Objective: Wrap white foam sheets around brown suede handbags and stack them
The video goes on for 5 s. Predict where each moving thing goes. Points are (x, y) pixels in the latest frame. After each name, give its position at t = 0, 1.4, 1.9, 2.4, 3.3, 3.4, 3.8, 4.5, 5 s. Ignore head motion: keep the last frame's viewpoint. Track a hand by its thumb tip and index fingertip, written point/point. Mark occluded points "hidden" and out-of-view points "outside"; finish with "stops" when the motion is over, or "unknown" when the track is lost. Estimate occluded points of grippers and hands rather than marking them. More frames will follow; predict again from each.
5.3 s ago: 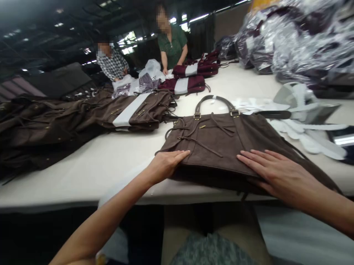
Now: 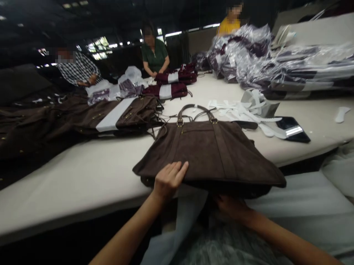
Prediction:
brown suede handbag: (205, 156) (195, 152) (198, 141) (196, 161) (198, 151) (199, 152) (198, 153) (197, 159) (197, 159)
white foam sheet: hidden hidden hidden hidden (172, 246) outside outside (210, 155) (207, 158)
left hand: (182, 174)/(188, 166) (187, 173)/(196, 167) (214, 160)/(215, 151) unknown

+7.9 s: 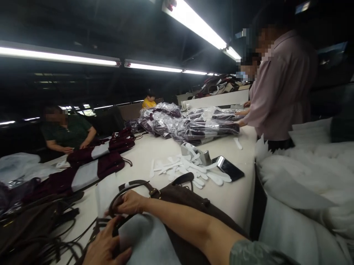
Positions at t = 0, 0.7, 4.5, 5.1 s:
white foam sheet: (143, 237) outside hidden outside
left hand: (126, 251)/(126, 247) (126, 248)/(127, 261) outside outside
right hand: (106, 217)/(106, 216) (115, 186)/(120, 187) unknown

